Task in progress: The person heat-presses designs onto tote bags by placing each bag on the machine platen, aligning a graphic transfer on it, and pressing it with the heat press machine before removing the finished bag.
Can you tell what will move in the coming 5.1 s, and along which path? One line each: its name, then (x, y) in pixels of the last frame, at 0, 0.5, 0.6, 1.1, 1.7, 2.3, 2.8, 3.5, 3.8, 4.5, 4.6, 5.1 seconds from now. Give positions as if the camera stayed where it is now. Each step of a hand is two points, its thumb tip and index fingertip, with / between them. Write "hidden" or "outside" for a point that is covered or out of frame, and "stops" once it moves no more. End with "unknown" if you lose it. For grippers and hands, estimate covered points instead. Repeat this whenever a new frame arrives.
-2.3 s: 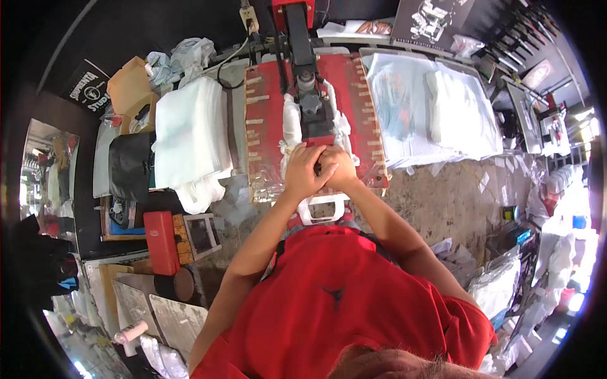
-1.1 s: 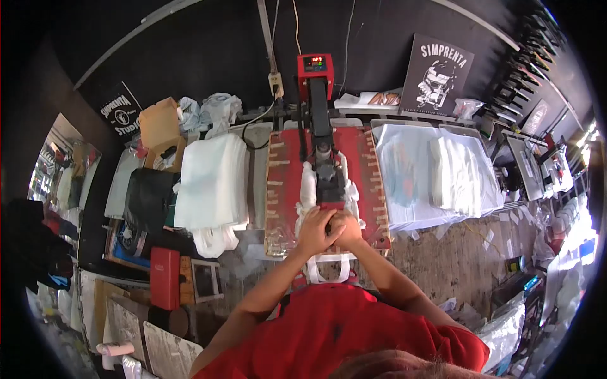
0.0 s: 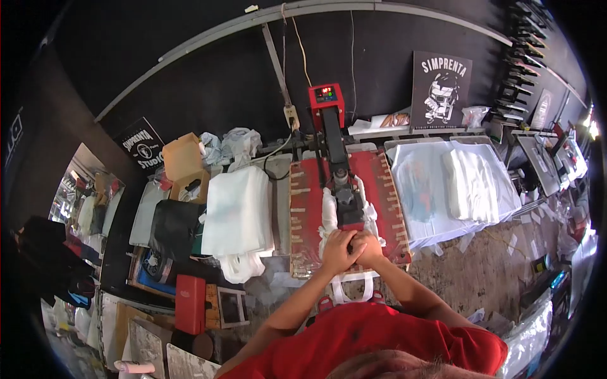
white tote bag: (353, 279) (353, 279) (353, 279) (353, 279) (353, 279) (353, 279) (353, 279) (353, 279) (353, 279) (353, 279) (353, 279) (355, 264)
left hand: (364, 244)/(355, 229) (364, 243)/(354, 229) (364, 243)/(354, 230) (367, 244)/(357, 231) (360, 240)/(353, 228) (347, 189)/(317, 185) (345, 188)/(331, 190) (326, 285)/(340, 291) (350, 304)/(352, 312) (376, 286)/(375, 268) (383, 285)/(383, 257) (385, 269)/(388, 258)
right hand: (350, 249)/(353, 246) (351, 250)/(353, 246) (351, 249)/(353, 246) (351, 250)/(354, 247) (348, 247)/(351, 244) (333, 258)/(345, 252) (332, 269)/(344, 252) (365, 305)/(360, 306) (353, 311)/(355, 314) (381, 285)/(387, 284) (386, 284)/(393, 282) (410, 267)/(409, 263)

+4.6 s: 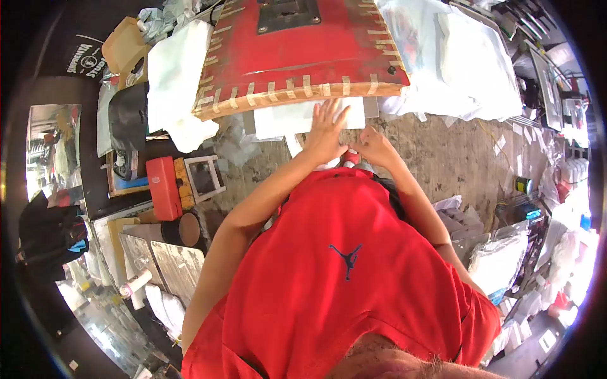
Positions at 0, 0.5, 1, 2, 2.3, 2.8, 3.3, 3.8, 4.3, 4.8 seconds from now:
white tote bag: (303, 118) (307, 111) (289, 132) (156, 87) (174, 84) (173, 78) (173, 78) (182, 77) (185, 87) (185, 87)
left hand: (347, 141)/(347, 105) (349, 120)/(353, 106) (205, 202)/(212, 178) (147, 129)/(152, 129) (154, 122)/(155, 131) (150, 118)/(142, 122) unknown
right hand: (351, 141)/(362, 140) (383, 123)/(383, 118) (355, 88)/(351, 70) (116, 43)/(126, 28) (192, 60)/(206, 46) (183, 63)/(190, 46) (181, 82)/(184, 60) (186, 62)/(208, 49) (211, 124)/(216, 120) (284, 117)/(291, 119)

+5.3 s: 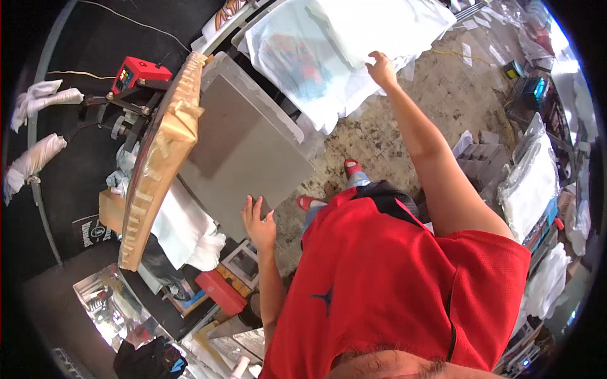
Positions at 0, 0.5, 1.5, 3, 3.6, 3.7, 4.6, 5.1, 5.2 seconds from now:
white tote bag: (375, 24) (372, 21) (384, 15) (377, 14) (375, 76) (349, 92) (226, 203) (230, 203) (230, 199)
left hand: (273, 212)/(261, 196) (277, 201)/(268, 190) (373, 42)/(367, 43) (374, 67)/(371, 68) (363, 93)/(364, 90) (345, 111)/(346, 106) (223, 214)/(214, 210) (258, 245)/(234, 235) (256, 243)/(235, 236)
right hand: (364, 64)/(368, 55) (383, 48)/(394, 44) (397, 40)/(397, 41) (377, 44)/(383, 49) (420, 172)/(413, 167) (420, 172)/(415, 172) (302, 187)/(307, 180) (302, 201)/(296, 180) (303, 196)/(294, 175)

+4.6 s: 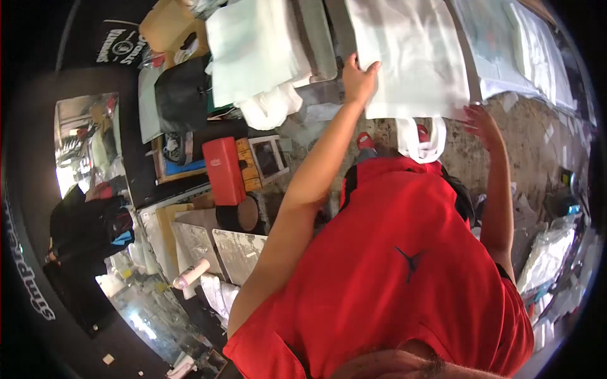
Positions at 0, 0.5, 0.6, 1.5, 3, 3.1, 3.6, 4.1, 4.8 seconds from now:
left hand: (379, 64)/(362, 55) (385, 126)/(364, 97) (384, 122)/(366, 99) (377, 107)/(368, 102) (370, 100)/(364, 98) (366, 94)/(362, 94) (362, 35)/(351, 40) (355, 39)/(348, 41) (362, 49)/(355, 46)
right hand: (465, 106)/(464, 105) (463, 116)/(470, 96) (464, 113)/(471, 91) (465, 108)/(470, 89) (466, 95)/(471, 92) (468, 92)/(472, 90) (451, 48)/(459, 49) stops

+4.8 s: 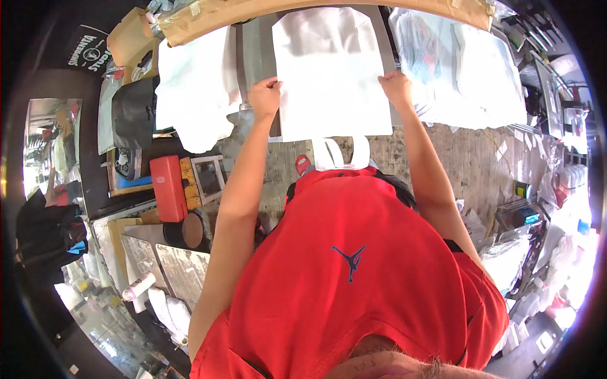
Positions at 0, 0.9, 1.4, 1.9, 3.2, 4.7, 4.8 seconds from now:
red heat press upper platen with lever: (285, 6) (285, 6) (285, 6) (285, 6) (285, 6) outside outside
white tote bag: (332, 76) (330, 78) (332, 81) (331, 79) (332, 77) (346, 139) (346, 139)
left hand: (281, 80)/(276, 77) (287, 126)/(278, 120) (291, 140)/(287, 127) (286, 135)/(284, 130) (285, 134)/(284, 129) unknown
right hand: (378, 76)/(386, 76) (380, 114)/(386, 101) (381, 136)/(392, 123) (386, 128)/(390, 128) (387, 128)/(390, 128) (405, 131)/(405, 138) (410, 138)/(408, 140)

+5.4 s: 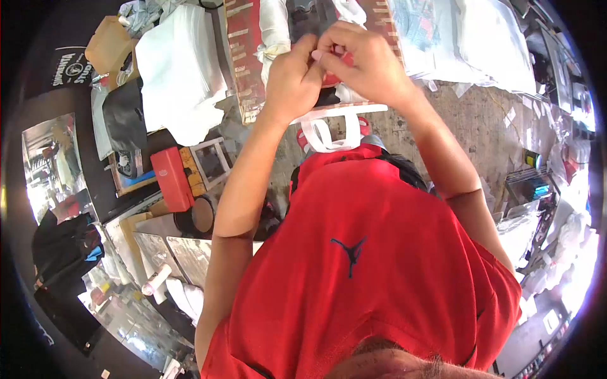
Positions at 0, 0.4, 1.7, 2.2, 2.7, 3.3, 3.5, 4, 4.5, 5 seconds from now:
red heat press upper platen with lever: (313, 33) (311, 34) (324, 24) (324, 24) (343, 37) (302, 71) stops
translucent graphic transfer sheet: (417, 27) (417, 27) (412, 10) (434, 9) (459, 100) (394, 137) (393, 126) (422, 157) (394, 142) (392, 140)
left hand: (327, 56)/(325, 59) (318, 50)/(318, 32) (323, 53)/(327, 43) (329, 56)/(331, 50) (308, 65)/(307, 61) (273, 132)/(277, 133) (275, 125)/(280, 126) stops
right hand: (323, 53)/(328, 50) (315, 58)/(319, 51) (428, 13)/(445, 16) (481, 12)/outside (522, 81)/(511, 64) (395, 124)/(395, 125) (393, 112)/(390, 113) (404, 130)/(394, 122) (385, 105)/(381, 105) (385, 105)/(380, 106)

